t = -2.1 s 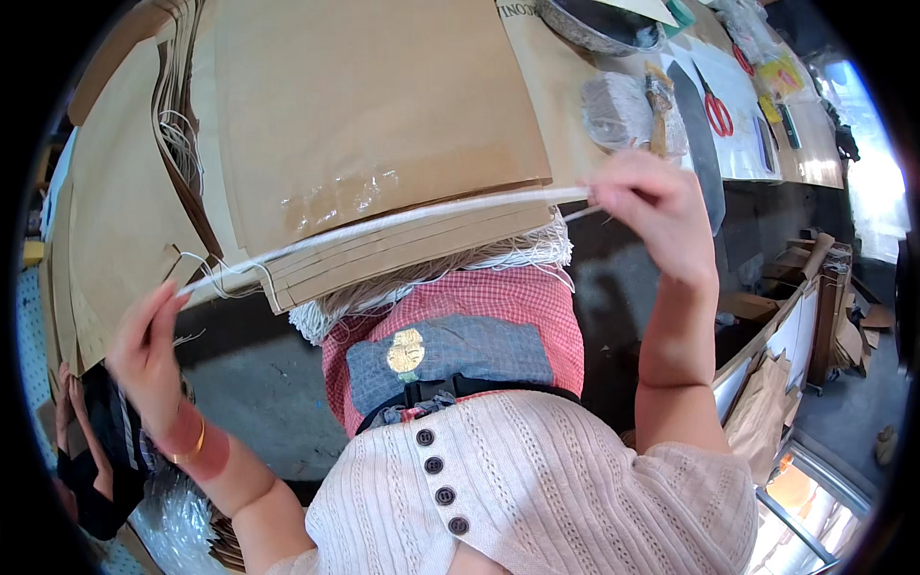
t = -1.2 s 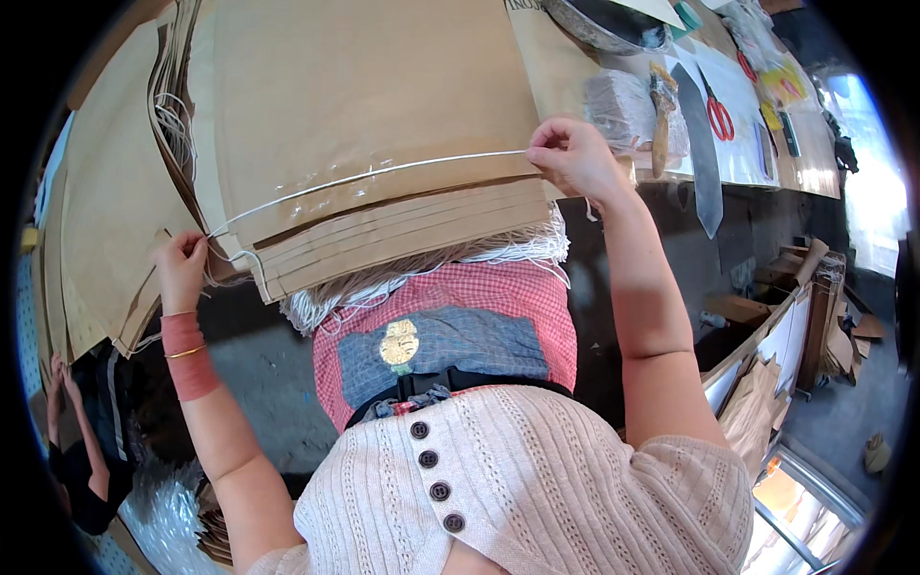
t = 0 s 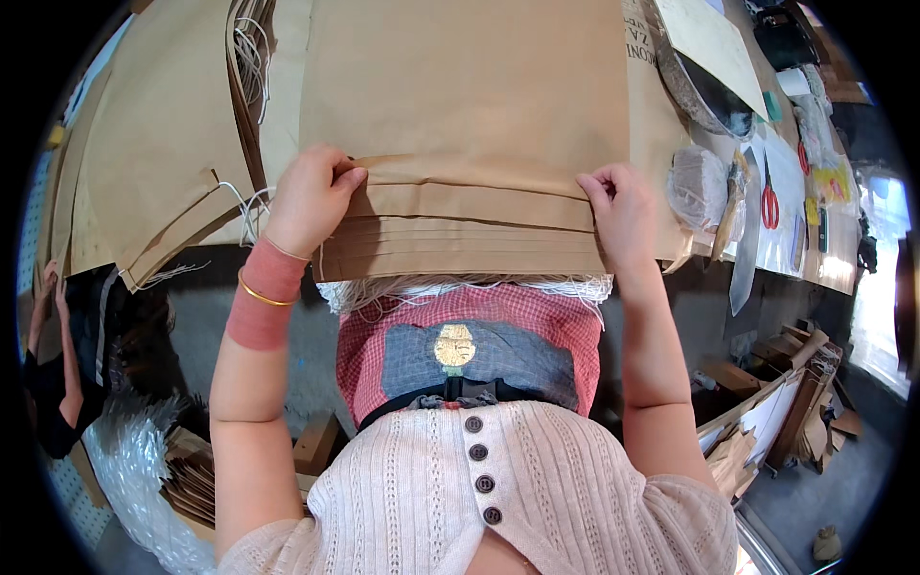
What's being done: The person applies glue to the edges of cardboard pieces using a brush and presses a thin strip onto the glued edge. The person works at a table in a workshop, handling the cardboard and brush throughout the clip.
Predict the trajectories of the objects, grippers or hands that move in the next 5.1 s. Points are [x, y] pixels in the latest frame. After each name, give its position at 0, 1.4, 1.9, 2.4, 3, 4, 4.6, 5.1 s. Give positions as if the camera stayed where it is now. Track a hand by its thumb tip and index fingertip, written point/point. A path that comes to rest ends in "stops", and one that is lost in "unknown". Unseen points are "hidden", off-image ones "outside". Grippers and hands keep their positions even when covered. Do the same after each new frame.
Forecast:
wooden-handled glue brush: [732, 198] [732, 198] [732, 198] [732, 198] [732, 198] [732, 198] [734, 195] [756, 237]
brown paper bag: [467, 75] [516, 78] [507, 86] [513, 72] [438, 1] [137, 128] [155, 126] [155, 126]
left hand: [355, 170]/[346, 167] [433, 168]/[402, 97] [392, 158]/[366, 101] [385, 158]/[362, 104] [336, 166]/[310, 162] [251, 226]/[233, 201] [401, 187]/[410, 123] [435, 288]/[447, 264]
right hand: [590, 179]/[599, 171] [564, 148]/[590, 103] [576, 165]/[620, 124] [594, 191]/[642, 165] [657, 226]/[647, 201] [459, 227]/[463, 163] [732, 250]/[731, 211] [757, 234]/[767, 232]

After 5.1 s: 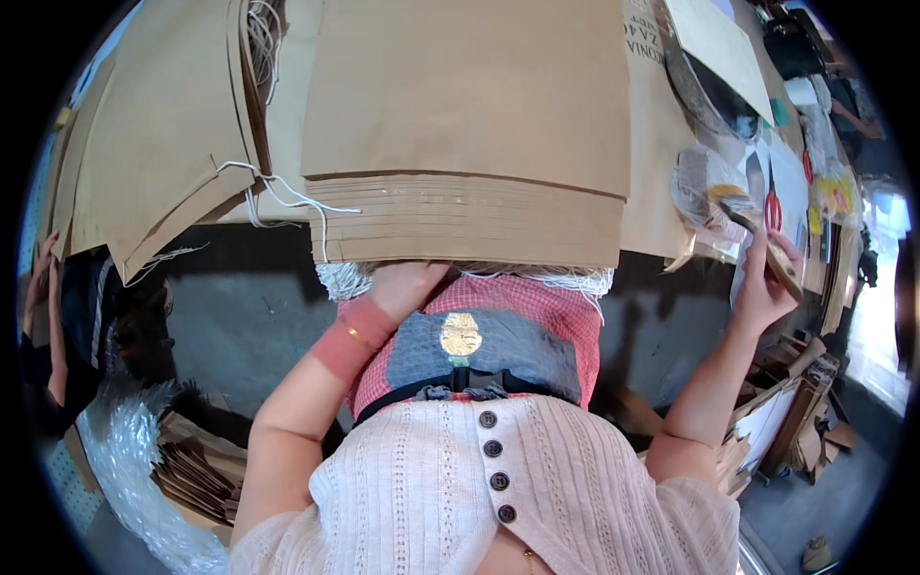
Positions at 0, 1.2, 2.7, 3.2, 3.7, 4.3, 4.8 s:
wooden-handled glue brush: [758, 237] [485, 94] [756, 120] [764, 102] [490, 132] [603, 150] [765, 185]
white string: hidden [411, 233] [393, 245] [403, 240] [414, 235] [412, 236] [414, 247]
left hand: [435, 278]/[447, 254] [365, 210]/[359, 198] [342, 219]/[338, 218] [345, 221]/[345, 213] [362, 214]/[359, 206] [360, 212]/[356, 205] [357, 231]/[357, 231]
right hand: [759, 234]/[769, 233] [442, 82]/[462, 94] [752, 102]/[752, 122] [777, 79]/[775, 94] [472, 131]/[484, 130] [597, 135]/[613, 152] [762, 195]/[772, 182]

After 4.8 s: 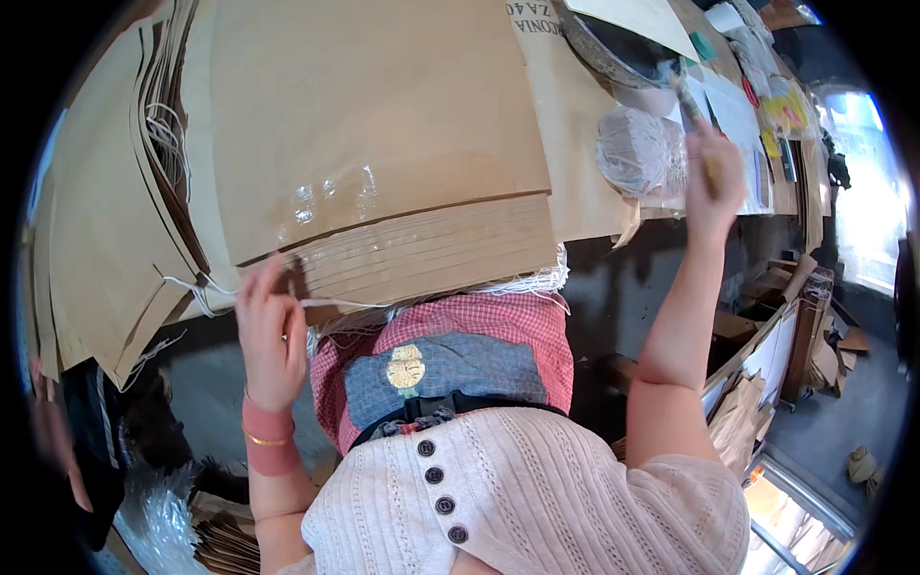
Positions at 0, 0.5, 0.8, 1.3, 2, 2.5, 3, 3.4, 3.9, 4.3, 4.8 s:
wooden-handled glue brush: [694, 126] [672, 154] stops
brown paper bag: [374, 101] [374, 101] [374, 101] [363, 92] [355, 87] [352, 96] [347, 87] [354, 70] [348, 51] [358, 38] [348, 25]
white string: [345, 303] [363, 340] [392, 179] [395, 184] hidden hidden hidden hidden hidden hidden hidden
left hand: [290, 304]/[290, 304] [223, 379]/[223, 384] [249, 222]/[248, 216] [253, 231]/[250, 228] [270, 220]/[259, 221] [266, 208]/[259, 216] [371, 246]/[328, 177] [290, 238]/[233, 204] [239, 236]/[210, 214] [265, 240]/[238, 217] [256, 234]/[205, 224]
right hand: [695, 139]/[702, 121] [506, 309]/[493, 295] [543, 157]/[539, 155] [524, 184]/[545, 172] [493, 147]/[504, 148] [492, 150]/[507, 151] [369, 224]/[366, 164] [519, 167]/[556, 139] [545, 162]/[549, 137] [527, 170]/[546, 150] [566, 168]/[564, 144]

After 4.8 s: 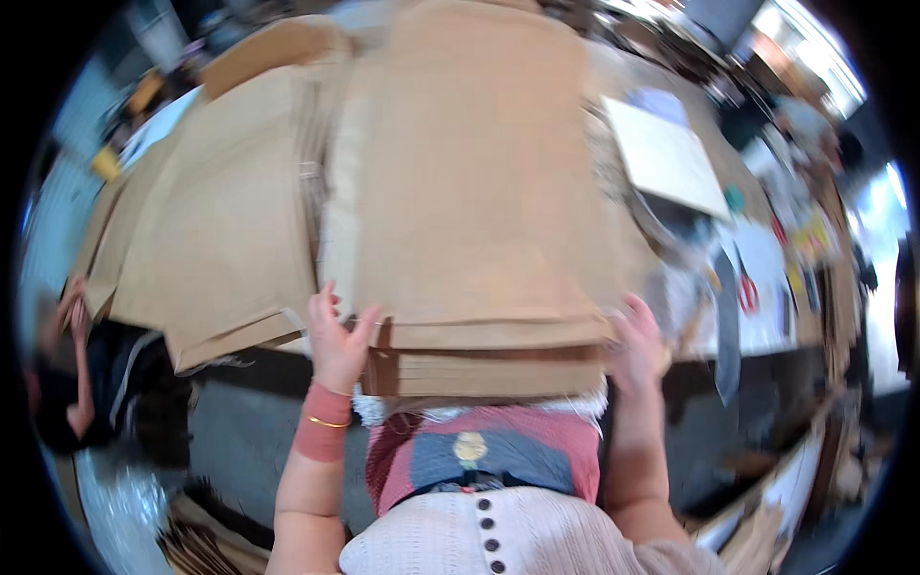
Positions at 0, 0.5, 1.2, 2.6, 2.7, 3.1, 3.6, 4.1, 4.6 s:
wooden-handled glue brush: [696, 302] [696, 302] [696, 302] [705, 214] [712, 205] [573, 297] [453, 312] [554, 297] [699, 266]
brown paper bag: [482, 172] [291, 212] [218, 244] [256, 217] stops
white string: hidden hidden hidden hidden hidden [445, 420] [432, 374] [432, 374] [434, 381]
left hand: [374, 310]/[331, 284] [229, 370]/[236, 379] [275, 324]/[248, 303] [408, 412]/[414, 402] [413, 420]/[418, 415] [421, 438]/[419, 439] [389, 358]/[389, 352] [388, 357]/[389, 351] [392, 366]/[392, 366]
right hand: [618, 315]/[618, 295] [471, 302]/[463, 274] [441, 439]/[425, 425] [700, 204]/[705, 220] [707, 196]/[716, 210] [592, 309]/[596, 285] [457, 317]/[452, 304] [554, 296]/[563, 297] [711, 277]/[706, 268]

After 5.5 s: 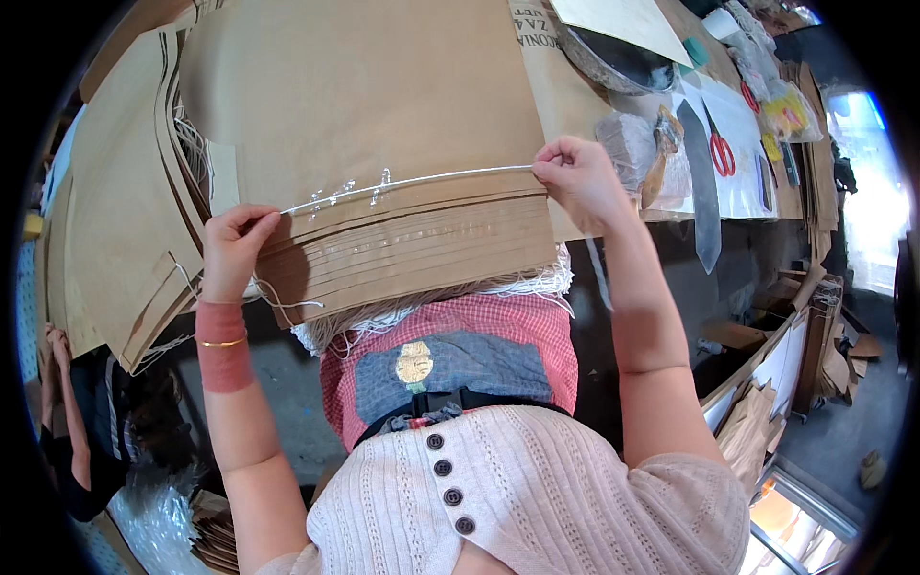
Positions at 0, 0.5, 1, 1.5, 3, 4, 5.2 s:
wooden-handled glue brush: [663, 151] [663, 151] [663, 151] [663, 151] [663, 151] [666, 156] [456, 155]
brown paper bag: [377, 89] [386, 100] [365, 99] [366, 95] [128, 160] [124, 193] [124, 193]
white string: [405, 181] [413, 183] [372, 195] hidden hidden hidden hidden
left hand: [271, 217]/[272, 214] [278, 224]/[274, 217] [308, 250]/[300, 217] [287, 204]/[268, 185] [148, 327]/[159, 333] [380, 340]/[379, 334] [308, 278]/[306, 272]
right hand: [536, 165]/[536, 165] [543, 189]/[557, 174] [519, 166]/[518, 160] [502, 148]/[517, 123] [389, 172]/[383, 143] [683, 189]/[669, 155] [437, 144]/[462, 160]

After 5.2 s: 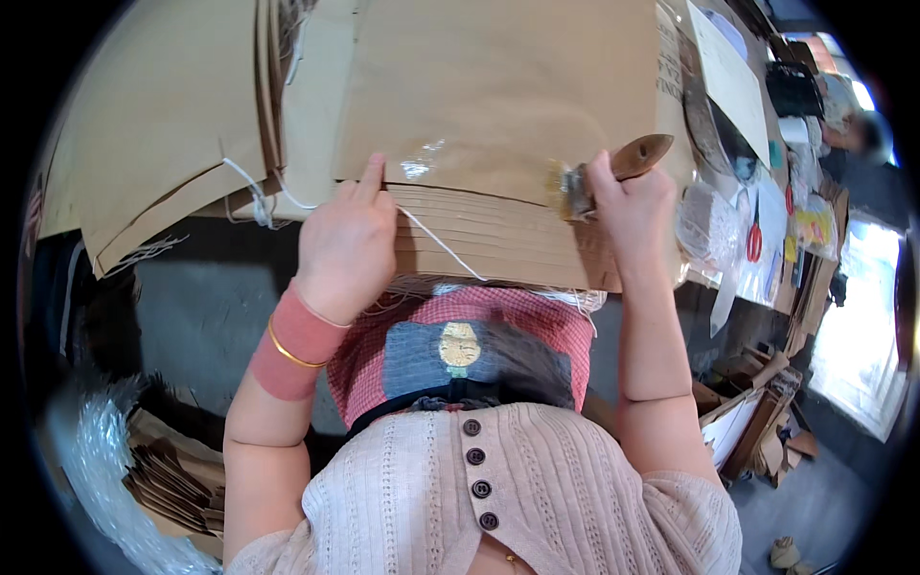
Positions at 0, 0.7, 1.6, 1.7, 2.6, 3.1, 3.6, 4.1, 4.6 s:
wooden-handled glue brush: [607, 171] [608, 179] [736, 240] stops
brown paper bag: [500, 79] [500, 79] [500, 79] [500, 79] [514, 77] [510, 72] [509, 65] [520, 45] [504, 10]
white string: [440, 243] [436, 244] [484, 315] [546, 349] [517, 171] [516, 173] hidden hidden hidden
left hand: [377, 222]/[376, 214] [377, 207]/[365, 217] [427, 354]/[427, 350] [485, 413]/[477, 402] [372, 145]/[364, 135] [389, 187]/[411, 155] [399, 141]/[396, 120] [396, 155]/[354, 100] [320, 168]/[310, 178]
right hand: [585, 148]/[595, 172] [599, 168]/[599, 169] [706, 260]/[707, 240] [620, 293]/[616, 270] [622, 209]/[635, 207] [609, 202]/[616, 196] [591, 170]/[607, 154] [610, 195]/[645, 182] [617, 206]/[619, 185]

